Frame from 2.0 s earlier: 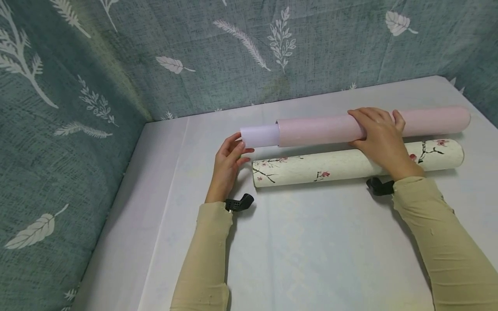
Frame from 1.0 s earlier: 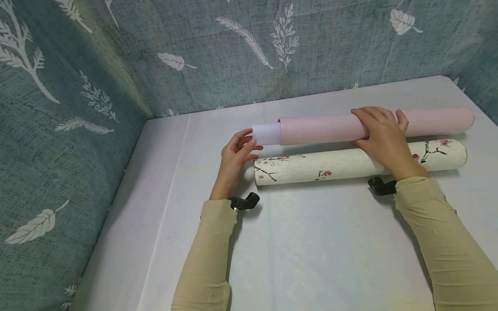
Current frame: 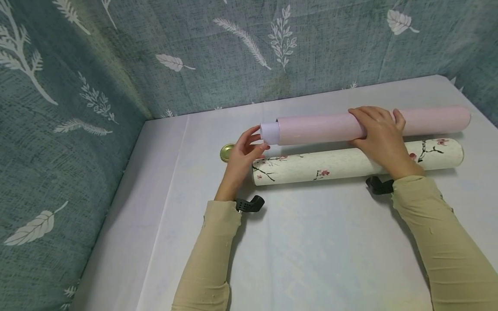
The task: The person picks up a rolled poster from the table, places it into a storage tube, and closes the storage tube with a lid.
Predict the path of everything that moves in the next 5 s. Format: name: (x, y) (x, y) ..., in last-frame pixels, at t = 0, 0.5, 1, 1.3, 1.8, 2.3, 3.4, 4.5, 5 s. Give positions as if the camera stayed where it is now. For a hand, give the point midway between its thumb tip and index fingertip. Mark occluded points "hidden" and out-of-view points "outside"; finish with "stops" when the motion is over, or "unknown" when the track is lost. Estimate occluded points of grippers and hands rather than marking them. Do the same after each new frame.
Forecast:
left hand: (256, 136) (263, 137) (265, 139) (266, 140) (270, 144) (271, 147) (272, 146) (262, 145) (246, 144)

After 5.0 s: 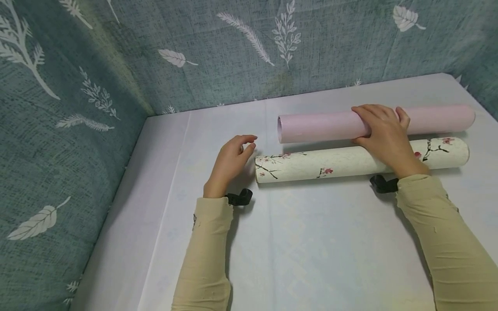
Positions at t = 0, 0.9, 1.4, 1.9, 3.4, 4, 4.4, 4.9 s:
left hand: (249, 142) (235, 148) (235, 151) (229, 150) (228, 142) (231, 148) (232, 154) (234, 157)

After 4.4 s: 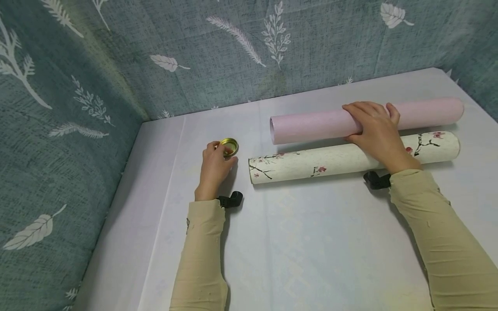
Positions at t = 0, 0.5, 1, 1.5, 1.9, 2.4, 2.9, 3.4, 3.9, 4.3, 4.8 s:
round gold metal lid: (228, 147) (231, 150) (232, 153) (230, 152) (231, 146) (244, 135) (260, 133) (266, 134) stops
left hand: (227, 156) (229, 159) (227, 148) (226, 150) (229, 142) (241, 131) (255, 130) (261, 132) (263, 133) stops

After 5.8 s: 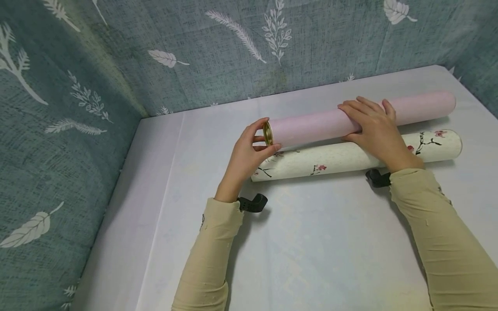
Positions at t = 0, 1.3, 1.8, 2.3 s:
pink storage tube: (362, 118) (329, 119) stops
round gold metal lid: (268, 133) (239, 133) (239, 136) (239, 137)
left hand: (267, 132) (239, 143) stops

